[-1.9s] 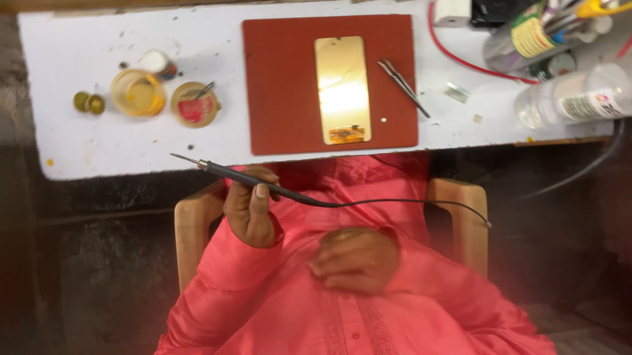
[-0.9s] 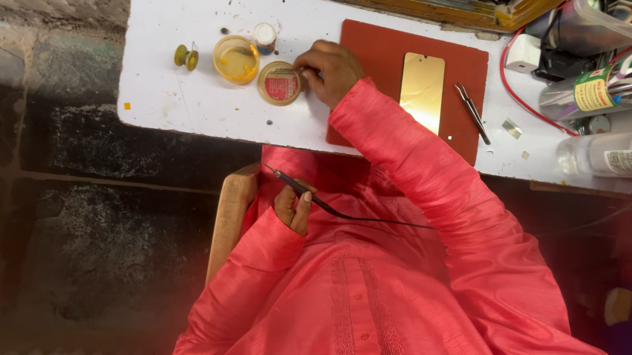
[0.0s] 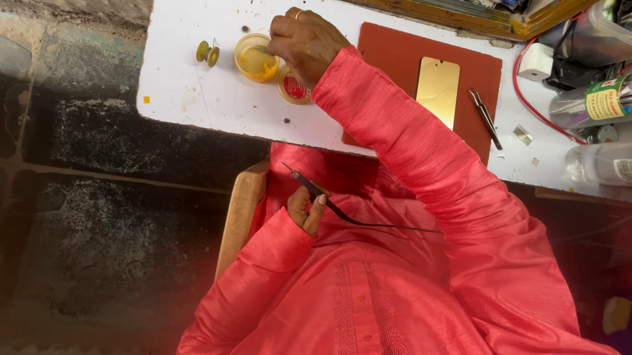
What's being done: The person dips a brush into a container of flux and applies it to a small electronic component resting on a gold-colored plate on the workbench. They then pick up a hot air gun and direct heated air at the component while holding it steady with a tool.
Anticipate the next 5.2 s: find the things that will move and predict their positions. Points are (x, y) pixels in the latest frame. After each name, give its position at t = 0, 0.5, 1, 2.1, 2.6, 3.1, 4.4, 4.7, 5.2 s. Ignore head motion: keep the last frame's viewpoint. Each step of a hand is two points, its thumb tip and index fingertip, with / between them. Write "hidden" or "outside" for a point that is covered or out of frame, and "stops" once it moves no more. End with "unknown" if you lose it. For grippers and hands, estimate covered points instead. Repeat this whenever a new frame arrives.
black soldering iron: (310, 186) (309, 191) (312, 179) (328, 184) (321, 186) (320, 186) (352, 189) stops
short metal blade: (263, 49) (267, 66) hidden (321, 63) (305, 57) (291, 52) (484, 147) stops
left hand: (323, 197)/(326, 196) (320, 197)/(324, 196) (324, 188)/(326, 186) (339, 193)/(341, 191) (333, 195)/(335, 194) (332, 195)/(334, 193) (363, 197)/(366, 195) stops
right hand: (284, 53)/(268, 49) (274, 55)/(265, 55) (282, 44)/(267, 42) (334, 61)/(329, 59) (289, 55)/(283, 51) (299, 41)/(289, 36) (482, 156)/(488, 152) (485, 156)/(489, 152) (489, 153)/(493, 148)

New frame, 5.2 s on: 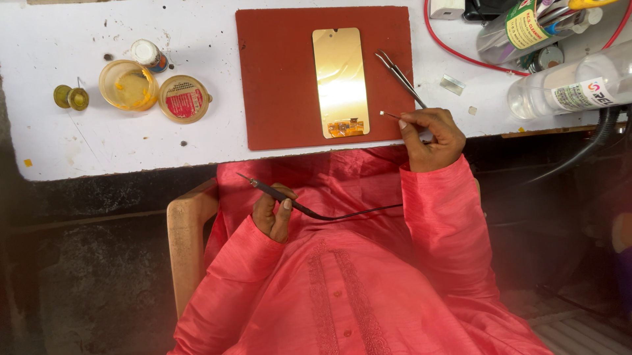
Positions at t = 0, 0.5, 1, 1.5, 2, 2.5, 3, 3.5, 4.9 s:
black soldering iron: (275, 194) (275, 193) (259, 198) (263, 204) (262, 203) (262, 203) (261, 203) (258, 202) (449, 161)
short metal blade: (393, 116) (396, 110) (235, 110) (142, 69) hidden hidden hidden (133, 97) (133, 97)
left hand: (288, 199)/(292, 197) (288, 198)/(292, 196) (274, 201)/(279, 196) (276, 207)/(281, 203) (275, 209)/(281, 204) (276, 208)/(281, 203) (276, 208)/(281, 203) (277, 208)/(283, 204) (366, 111)/(366, 106)
right hand: (403, 122)/(404, 117) (403, 116)/(410, 108) (261, 115)/(263, 104) (161, 67)/(157, 60) (127, 73)/(122, 71) (133, 94)/(127, 94) (133, 93)/(127, 97) (266, 229)/(258, 221) (433, 153)/(432, 139)

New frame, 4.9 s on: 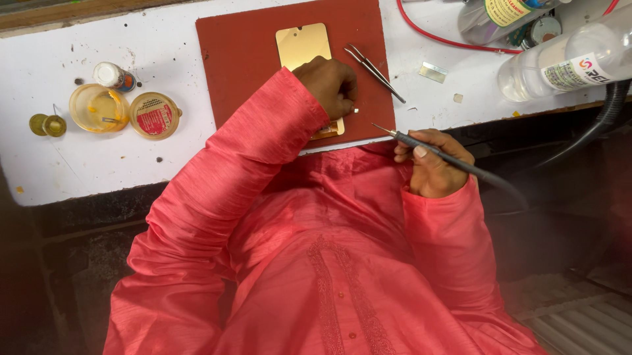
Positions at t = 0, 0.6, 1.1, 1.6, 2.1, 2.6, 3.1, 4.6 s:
black soldering iron: (434, 153) (438, 147) (424, 155) (414, 156) (413, 154) (413, 152) (412, 152) (411, 158)
right hand: (418, 146)/(416, 131) (418, 134)/(412, 130) (398, 142)/(404, 130) (388, 139)/(390, 125) (387, 136)/(389, 124) (387, 134)/(389, 122) (386, 135)/(388, 122) (386, 141)/(386, 128)

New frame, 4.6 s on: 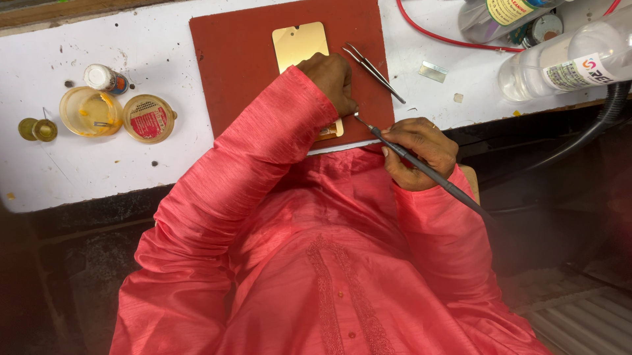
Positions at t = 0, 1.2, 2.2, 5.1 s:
left hand: (348, 111)/(337, 102) (346, 110)/(338, 102) (344, 109)/(337, 103) (231, 145)/(232, 139)

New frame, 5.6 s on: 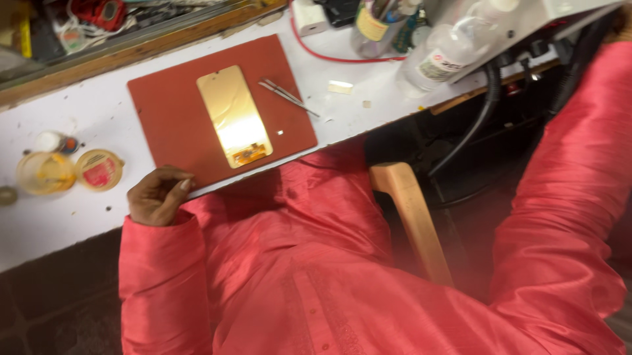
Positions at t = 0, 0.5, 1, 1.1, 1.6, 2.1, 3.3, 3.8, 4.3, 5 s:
round container of yellow flux: (45, 174) (45, 174) (45, 174) (45, 174) (45, 174) (45, 174) (45, 174) (45, 174) (45, 174) (57, 169)
left hand: (187, 178)/(186, 172) (197, 185)/(197, 181) (203, 191)/(204, 187) (203, 191)/(204, 187) (203, 194)/(205, 189) (204, 194)/(205, 189) (205, 194)/(207, 190) (197, 189)/(197, 184) (105, 194)/(29, 207) (102, 170)/(21, 172)

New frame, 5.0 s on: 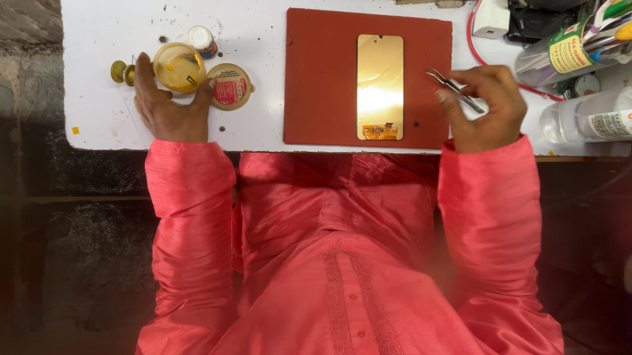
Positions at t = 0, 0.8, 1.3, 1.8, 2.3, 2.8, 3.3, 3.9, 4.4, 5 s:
short metal blade: (192, 81) (279, 95) (296, 101) (295, 102) (292, 106) (304, 109) (304, 112) (349, 135) (346, 135) (339, 135)
round container of yellow flux: (180, 68) (274, 113) (288, 113) (287, 116) (284, 121) (300, 125) (293, 124) (342, 145) (339, 143) (330, 140)
thin metal scalpel blade: hidden hidden (321, 116) (332, 124) (356, 122) (337, 124) (375, 127) (386, 155) (386, 150) (384, 138)
left hand: (212, 87)/(141, 56) (288, 126)/(242, 91) (313, 137)/(261, 89) (308, 137)/(262, 92) (307, 139)/(260, 96) (318, 141)/(287, 100) (313, 149)/(269, 99) (349, 169)/(329, 118) (347, 169)/(328, 116) (339, 168)/(314, 114)
right hand: (440, 97)/(452, 81) (294, 142)/(289, 133) (335, 127)/(334, 118) (347, 132)/(351, 121) (368, 131)/(373, 114) (353, 132)/(347, 126) (387, 134)/(395, 122) (394, 164)/(401, 161) (404, 157)/(408, 152) (395, 147)/(398, 142)

